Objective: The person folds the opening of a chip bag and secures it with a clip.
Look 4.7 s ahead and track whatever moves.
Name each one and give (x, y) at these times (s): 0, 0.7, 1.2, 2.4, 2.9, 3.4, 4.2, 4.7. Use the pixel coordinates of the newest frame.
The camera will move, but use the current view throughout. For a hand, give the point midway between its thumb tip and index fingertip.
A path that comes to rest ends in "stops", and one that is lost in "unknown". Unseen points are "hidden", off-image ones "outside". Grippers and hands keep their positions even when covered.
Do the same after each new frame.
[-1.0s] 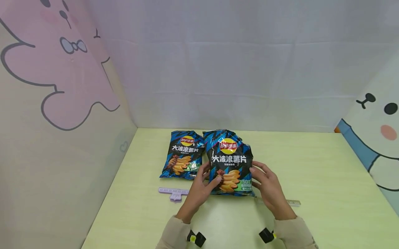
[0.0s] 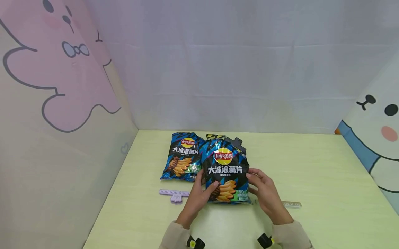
blue Lay's chip bag: (224, 172) (224, 176) (223, 178) (223, 181) stops
left hand: (209, 174) (208, 176) (208, 177) (220, 152) (218, 153) (218, 153) (221, 155) (222, 155)

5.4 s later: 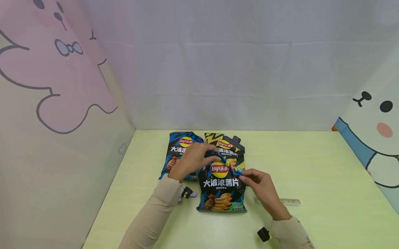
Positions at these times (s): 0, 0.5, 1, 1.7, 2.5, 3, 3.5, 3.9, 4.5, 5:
white bag clip: (278, 201) (278, 201) (278, 201) (277, 198) (276, 197) (276, 193) (276, 189) (275, 186) (271, 181) (261, 181)
right hand: (239, 175) (255, 175) (270, 194) (271, 201) (267, 198) (274, 196) (272, 190) (272, 183) (273, 179) (265, 178)

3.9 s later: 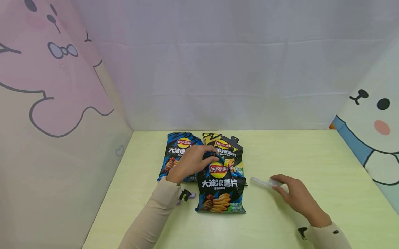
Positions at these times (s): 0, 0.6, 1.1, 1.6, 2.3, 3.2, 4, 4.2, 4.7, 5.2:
white bag clip: (273, 186) (269, 181) (259, 182) (253, 181) (245, 176) (239, 172) stops
left hand: (218, 156) (218, 156) (219, 157) (219, 158) (221, 158) (222, 155) (221, 152) (220, 152) (211, 148) (207, 176)
right hand: (271, 183) (271, 179) (263, 178) (257, 176) (249, 172) (243, 168) (240, 166) stops

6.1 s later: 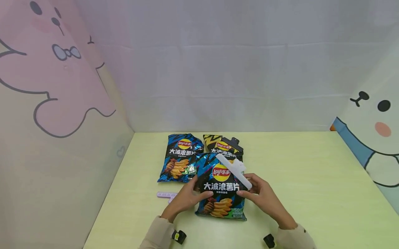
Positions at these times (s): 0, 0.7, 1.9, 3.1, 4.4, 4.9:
blue Lay's chip bag: (221, 186) (223, 186) (237, 170) (255, 159) (269, 159) (270, 161)
white bag clip: (235, 170) (237, 169) (252, 154) (267, 141) (278, 142) (278, 144)
left hand: (206, 180) (209, 180) (223, 165) (237, 159) (255, 158) (257, 156)
right hand: (238, 184) (236, 185) (251, 171) (272, 157) (289, 156) (289, 157)

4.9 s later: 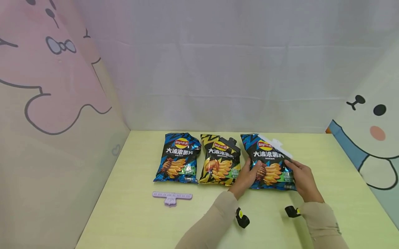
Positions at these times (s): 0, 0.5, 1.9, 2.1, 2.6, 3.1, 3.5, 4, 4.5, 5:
right hand: (286, 159) (286, 160) (261, 145) (246, 144) (207, 151) (191, 159) (188, 161) (188, 162) (189, 160) (194, 160)

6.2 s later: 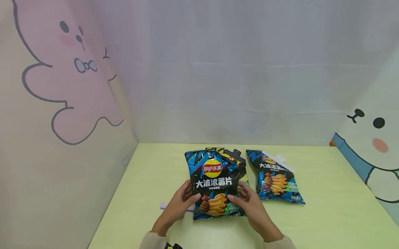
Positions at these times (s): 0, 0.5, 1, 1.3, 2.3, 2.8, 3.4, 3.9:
blue Lay's chip bag: (214, 184) (222, 195) (228, 203) (230, 204) (231, 207) stops
left hand: (198, 185) (207, 193) (213, 201) (214, 202) (215, 163) (239, 173) (238, 178) (240, 178)
right hand: (232, 187) (239, 196) (242, 202) (250, 194) (253, 187) (252, 188) (255, 186) (243, 184)

